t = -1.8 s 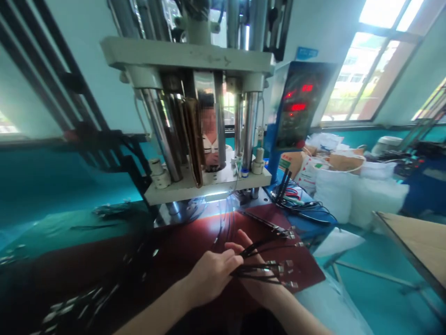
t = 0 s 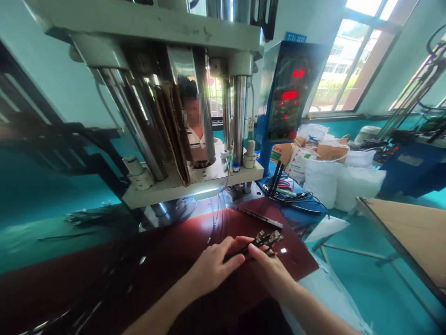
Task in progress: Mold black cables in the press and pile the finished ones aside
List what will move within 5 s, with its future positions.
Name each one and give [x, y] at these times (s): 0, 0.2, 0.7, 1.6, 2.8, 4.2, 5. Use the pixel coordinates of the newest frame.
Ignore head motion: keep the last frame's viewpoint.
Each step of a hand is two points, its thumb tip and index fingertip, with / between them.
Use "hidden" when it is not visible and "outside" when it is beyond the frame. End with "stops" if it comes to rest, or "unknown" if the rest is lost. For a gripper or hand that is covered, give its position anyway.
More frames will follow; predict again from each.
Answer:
black cable bundle with metal plugs: [251, 247] [254, 239] [262, 239] [261, 234] [258, 239] [258, 236] [256, 236]
long metal plug holder bar: [259, 217] [259, 217] [259, 217] [259, 217] [274, 218] [271, 217] [265, 217]
left hand: [243, 257]/[242, 252] [251, 252]/[251, 259] [262, 241]/[262, 244] [268, 239]/[263, 241] [266, 246]/[264, 251] [266, 241]/[259, 241] [261, 245]/[259, 247]
right hand: [249, 245]/[239, 239] [260, 237]/[250, 223] [273, 222]/[259, 216] [265, 218]/[258, 210] [278, 235]/[268, 227] [275, 236]/[269, 227] [268, 236]/[263, 227]

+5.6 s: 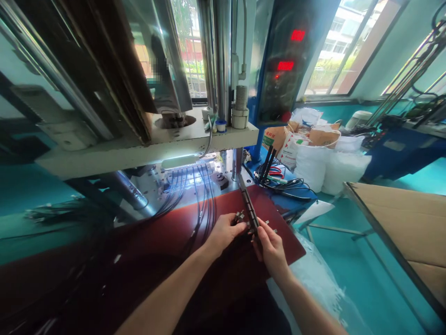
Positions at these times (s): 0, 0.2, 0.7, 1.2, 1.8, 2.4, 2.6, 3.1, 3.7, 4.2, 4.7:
black cable bundle with metal plugs: [240, 221] [241, 221] [239, 223] [238, 219] [238, 223] [237, 225] [237, 224] [237, 226] [238, 226] [235, 232] [237, 231]
long metal plug holder bar: [250, 212] [250, 213] [246, 214] [249, 213] [245, 214] [244, 215] [244, 216] [243, 217] [245, 219] [238, 220] [243, 224]
left hand: [247, 224]/[246, 227] [248, 223]/[247, 227] [245, 225]/[244, 229] [242, 214]/[238, 223] [241, 218]/[237, 227] [236, 213]/[232, 221] [235, 213]/[232, 221] [229, 210]/[229, 212] [230, 209]/[225, 222] [229, 211]/[226, 220] [226, 213]/[228, 211]
right hand: [260, 228]/[254, 219] [259, 228]/[253, 218] [252, 229]/[249, 218] [257, 228]/[252, 218] [252, 229]/[249, 218] [253, 231]/[248, 221] [252, 232]/[247, 221] [252, 230]/[248, 220] [252, 232]/[247, 222] [249, 238]/[244, 223] [253, 242]/[250, 227]

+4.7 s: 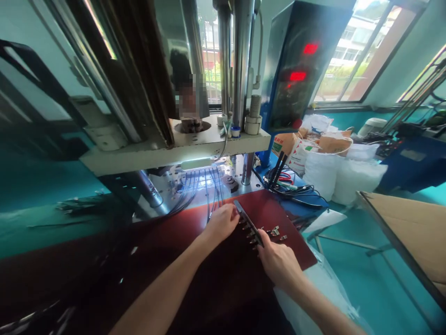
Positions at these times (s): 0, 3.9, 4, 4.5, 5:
black cable bundle with molded ends: [210, 195] [188, 184] [188, 183] [177, 181] [184, 192]
left hand: [236, 215]/[237, 214] [214, 195]/[200, 190] [213, 195]/[201, 190] [204, 183]/[200, 187] [207, 186]/[217, 184]

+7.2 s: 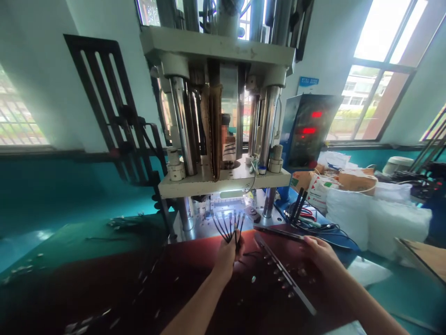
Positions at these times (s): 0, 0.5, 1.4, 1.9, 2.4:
long metal plug holder bar: [282, 234] [272, 231] [276, 232] [276, 232] hidden
right hand: [304, 237]/[305, 236] [268, 222]/[265, 222] [263, 213]/[273, 222] unknown

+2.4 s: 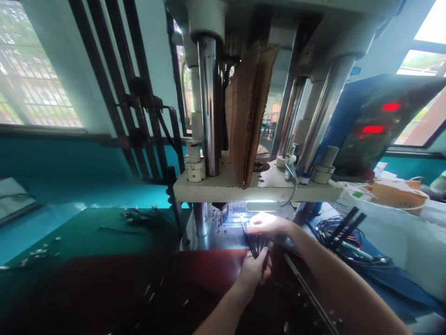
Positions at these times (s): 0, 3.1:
black cable bundle with molded ends: [257, 253] outside
left hand: [267, 243]/[270, 264] outside
right hand: [249, 231]/[257, 234] [170, 318]/[120, 299]

